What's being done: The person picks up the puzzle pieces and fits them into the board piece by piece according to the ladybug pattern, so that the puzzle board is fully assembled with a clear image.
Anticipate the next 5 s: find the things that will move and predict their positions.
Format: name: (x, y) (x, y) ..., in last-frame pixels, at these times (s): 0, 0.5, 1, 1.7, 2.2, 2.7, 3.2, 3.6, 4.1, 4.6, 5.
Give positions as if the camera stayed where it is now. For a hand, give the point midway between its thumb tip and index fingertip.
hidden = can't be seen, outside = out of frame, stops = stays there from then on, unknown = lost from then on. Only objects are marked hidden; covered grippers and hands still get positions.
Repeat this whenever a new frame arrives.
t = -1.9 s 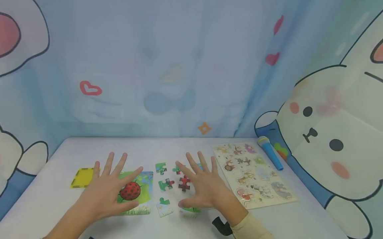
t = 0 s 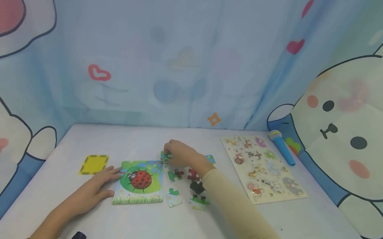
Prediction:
green corner puzzle piece with ladybug eye: (166, 157) (138, 166) (129, 167) stops
blue and green edge puzzle piece: (189, 161) (189, 161) (189, 161) (189, 160) (189, 159) (187, 156) (169, 158) (154, 163) (145, 166) (141, 166) (141, 166)
right hand: (178, 157) (150, 170) (142, 170) (175, 154) (201, 158) (200, 157) (182, 158) (167, 163) (156, 169) (166, 163) (210, 154)

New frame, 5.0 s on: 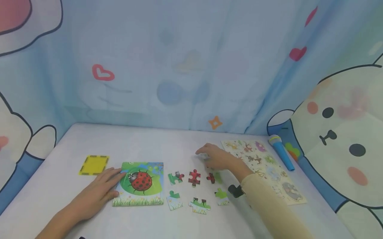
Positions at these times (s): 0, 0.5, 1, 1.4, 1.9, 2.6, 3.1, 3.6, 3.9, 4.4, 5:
blue corner puzzle piece: (211, 162) (212, 162) (195, 157) (173, 159) (157, 168) stops
green puzzle piece with ladybug face: (175, 177) (175, 177) (175, 177) (175, 177) (175, 177) (175, 177) (175, 177) (170, 178) (155, 176) (133, 180) (128, 182)
right hand: (211, 157) (222, 160) (205, 156) (185, 159) (168, 169) (173, 170) (189, 175) (186, 176) (171, 176) (147, 180) (144, 182)

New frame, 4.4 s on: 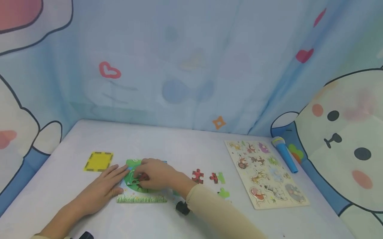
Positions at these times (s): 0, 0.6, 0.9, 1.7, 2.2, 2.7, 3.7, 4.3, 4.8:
red black-spotted puzzle piece: (197, 176) (197, 176) (197, 176) (197, 176) (197, 176) (198, 176) (177, 174) (153, 177) (144, 178)
right hand: (151, 178) (148, 180) (147, 180) (149, 178) (182, 168) (205, 174) (187, 173) (167, 179) (158, 178)

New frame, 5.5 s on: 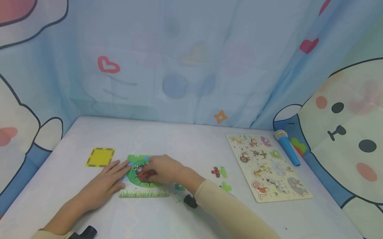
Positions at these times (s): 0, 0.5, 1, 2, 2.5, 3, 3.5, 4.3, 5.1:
red and green edge puzzle piece: (219, 172) (219, 172) (219, 171) (218, 169) (196, 166) (168, 170) (160, 174) stops
right hand: (158, 174) (170, 167) (202, 158) (229, 170) (209, 168) (183, 171) (173, 175) (184, 179) (188, 188)

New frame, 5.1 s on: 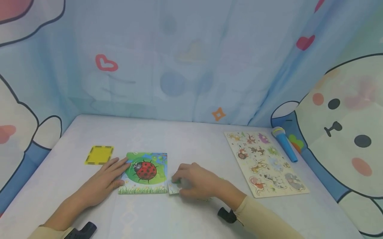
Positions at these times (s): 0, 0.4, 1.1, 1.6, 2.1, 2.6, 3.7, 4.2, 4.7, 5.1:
grass corner puzzle piece with dark green tab: (174, 187) (150, 181) (130, 185) stops
grass puzzle piece with ladybug legs: (203, 194) (203, 194) (203, 194) (203, 194) (203, 194) (204, 193) (164, 185) (146, 185) stops
right hand: (187, 185) (164, 182) (146, 182) (147, 181) (185, 173) (213, 192) (176, 183) (159, 182) (159, 183) (179, 180)

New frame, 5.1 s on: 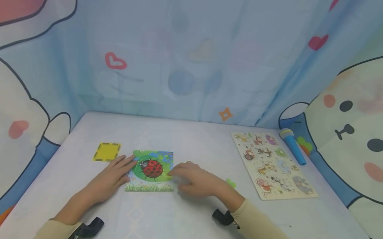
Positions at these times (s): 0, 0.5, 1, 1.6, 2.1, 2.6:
light green grass corner puzzle piece: (231, 184) (231, 184) (230, 188) (199, 182) (170, 183) (166, 184)
right hand: (185, 179) (227, 178) (237, 187) (207, 182) (181, 181) (175, 183)

